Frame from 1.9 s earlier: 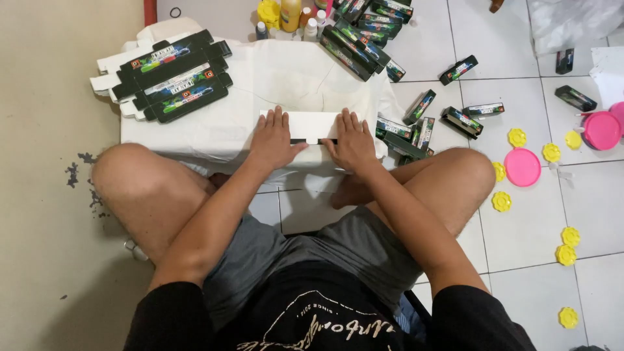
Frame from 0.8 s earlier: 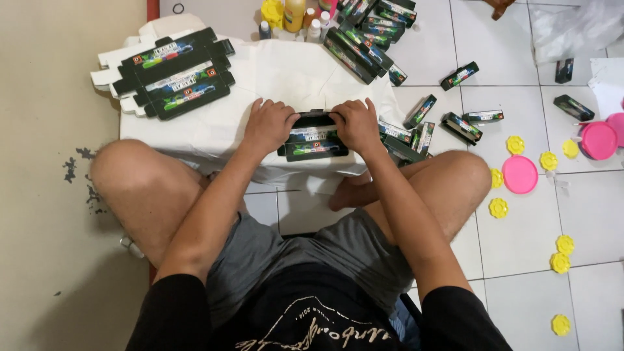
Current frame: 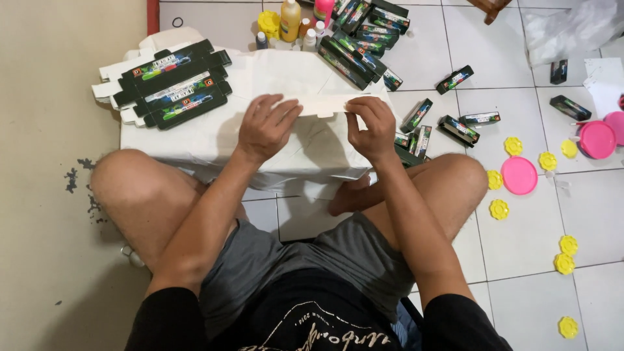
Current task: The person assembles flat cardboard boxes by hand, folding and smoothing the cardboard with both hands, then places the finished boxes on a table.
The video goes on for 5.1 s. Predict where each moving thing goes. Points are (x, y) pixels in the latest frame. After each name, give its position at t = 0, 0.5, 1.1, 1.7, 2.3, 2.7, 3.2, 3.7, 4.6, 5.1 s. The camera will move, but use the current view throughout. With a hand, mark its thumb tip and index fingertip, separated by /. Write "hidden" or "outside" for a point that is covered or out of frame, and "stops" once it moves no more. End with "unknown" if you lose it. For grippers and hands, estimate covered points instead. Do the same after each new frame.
black printed cardboard box with white inside: (320, 105) (315, 124) (314, 121) (316, 128) (315, 141) (313, 143) stops
left hand: (291, 111)/(299, 108) (293, 132)/(297, 125) (302, 145)/(297, 117) (303, 145)/(307, 130) (310, 151)/(306, 151) (305, 147)/(307, 123) (308, 145)/(299, 119) (295, 134)/(290, 129) (300, 130)/(295, 128) (299, 136)/(301, 128)
right hand: (346, 107)/(345, 109) (336, 137)/(335, 133) (313, 151)/(302, 130) (341, 133)/(342, 118) (333, 135)/(331, 111) (329, 141)/(325, 126) (312, 144)/(325, 121) (330, 132)/(331, 128) (330, 137)/(327, 133) (328, 136)/(326, 133)

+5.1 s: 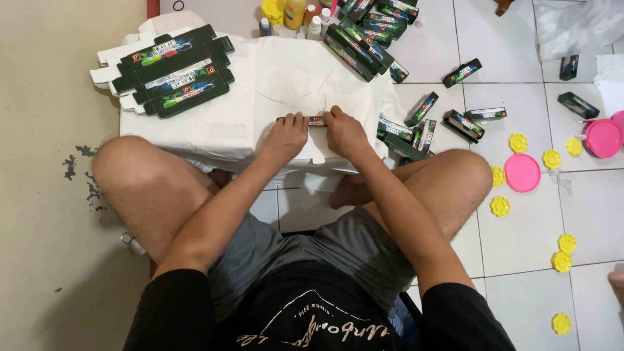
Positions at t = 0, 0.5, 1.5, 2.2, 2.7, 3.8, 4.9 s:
left hand: (301, 126)/(304, 118) (305, 151)/(307, 117) (293, 118)/(296, 116) (290, 122)/(300, 112) (295, 122)/(299, 116) (304, 139)/(306, 115) (313, 144)/(294, 110)
right hand: (331, 127)/(329, 124) (299, 147)/(311, 114) (332, 126)/(334, 121) (342, 124)/(337, 114) (325, 138)/(324, 120) (322, 138)/(315, 123) (335, 167)/(343, 115)

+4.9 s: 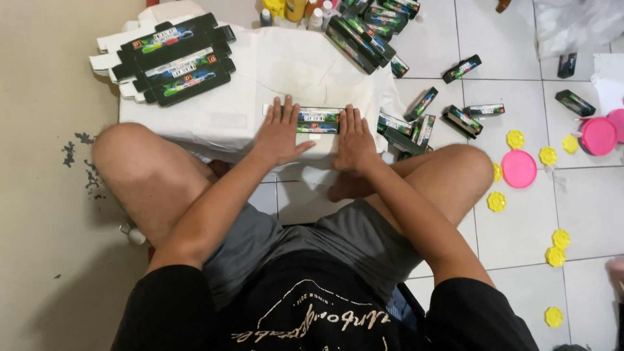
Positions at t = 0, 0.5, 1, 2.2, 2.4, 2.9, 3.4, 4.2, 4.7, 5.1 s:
black printed cardboard box with white inside: (315, 121) (316, 124) (320, 117) (322, 101) (323, 100) (326, 99) (327, 96) stops
left hand: (315, 141)/(296, 106) (304, 137)/(301, 110) (295, 111)/(277, 85) (299, 133)/(318, 102) (307, 128)/(314, 116) (311, 124)/(312, 126) (305, 134)/(309, 120) (313, 125)/(309, 125) stops
right hand: (336, 164)/(344, 112) (332, 140)/(332, 116) (334, 122)/(339, 117) (335, 115)/(334, 105) (330, 123)/(328, 111) (331, 132)/(322, 113) (325, 130)/(328, 119) (327, 132)/(323, 125) (327, 129)/(321, 119) (328, 129)/(320, 117)

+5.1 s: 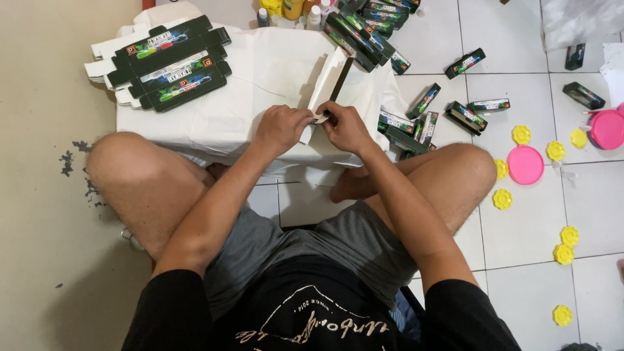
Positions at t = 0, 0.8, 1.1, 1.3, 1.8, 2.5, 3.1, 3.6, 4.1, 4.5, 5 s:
black printed cardboard box with white inside: (327, 89) (326, 87) (317, 85) (314, 86) (315, 87) (315, 86) (317, 92) (321, 96) (320, 93) (328, 95) (316, 88)
left hand: (309, 118)/(309, 117) (302, 124)/(306, 114) (303, 127)/(303, 117) (305, 128)/(305, 118) (302, 128)/(304, 113) (300, 127)/(305, 92) (281, 108)/(277, 72) (287, 113)/(285, 98) (296, 119)/(284, 96) (296, 128)/(299, 100) (291, 121)/(304, 109)
right hand: (326, 125)/(318, 113) (318, 130)/(312, 115) (320, 129)/(312, 102) (323, 128)/(314, 98) (323, 131)/(316, 95) (320, 126)/(331, 82) (351, 110)/(365, 75) (351, 105)/(368, 76) (316, 128)/(313, 102) (311, 131)/(311, 108) (320, 125)/(318, 124)

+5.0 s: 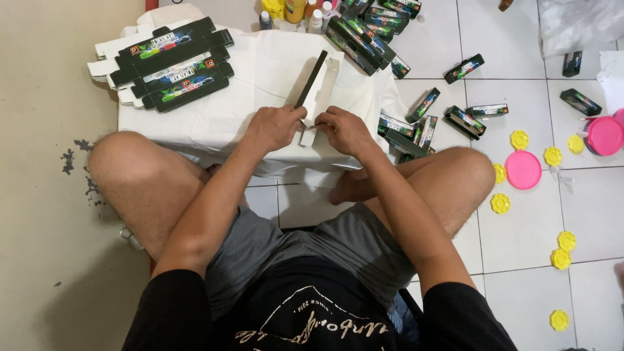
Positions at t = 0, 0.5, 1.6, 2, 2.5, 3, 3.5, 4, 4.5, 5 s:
left hand: (293, 123)/(306, 111) (307, 121)/(313, 116) (304, 126)/(307, 98) (301, 134)/(297, 130) (303, 130)/(301, 126) (304, 130)/(299, 129) (312, 133)/(300, 104) (288, 113)/(285, 85) (292, 109)/(273, 80) (290, 105)/(270, 85)
right hand: (321, 127)/(319, 126) (324, 123)/(320, 122) (320, 125)/(318, 123) (315, 131)/(318, 127) (314, 132)/(317, 125) (316, 135)/(319, 126) (325, 131)/(318, 115) (349, 109)/(360, 83) (344, 101)/(349, 95) (340, 109)/(345, 107)

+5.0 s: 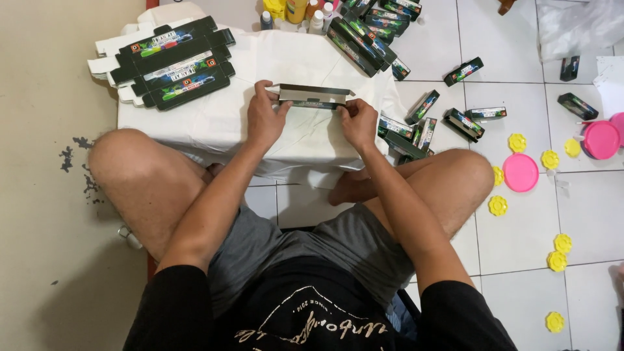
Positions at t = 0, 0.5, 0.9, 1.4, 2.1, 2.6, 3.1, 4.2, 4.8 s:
black printed cardboard box with white inside: (313, 98) (313, 100) (313, 97) (318, 104) (315, 107) (314, 108) (311, 110) (309, 87) (309, 85)
left hand: (290, 105)/(270, 84) (280, 105)/(271, 82) (283, 112)/(262, 71) (300, 101)/(289, 98) (300, 105)/(294, 111) (298, 98)/(302, 97) (298, 97)/(301, 100) (315, 154)/(323, 116) (311, 125)/(309, 123)
right hand: (339, 109)/(344, 107) (343, 111)/(342, 111) (357, 112)/(372, 95) (354, 108)/(359, 102) (344, 103)/(343, 98) (340, 111)/(340, 110) (340, 118)/(331, 104) (339, 119)/(337, 100) (325, 122)/(322, 120)

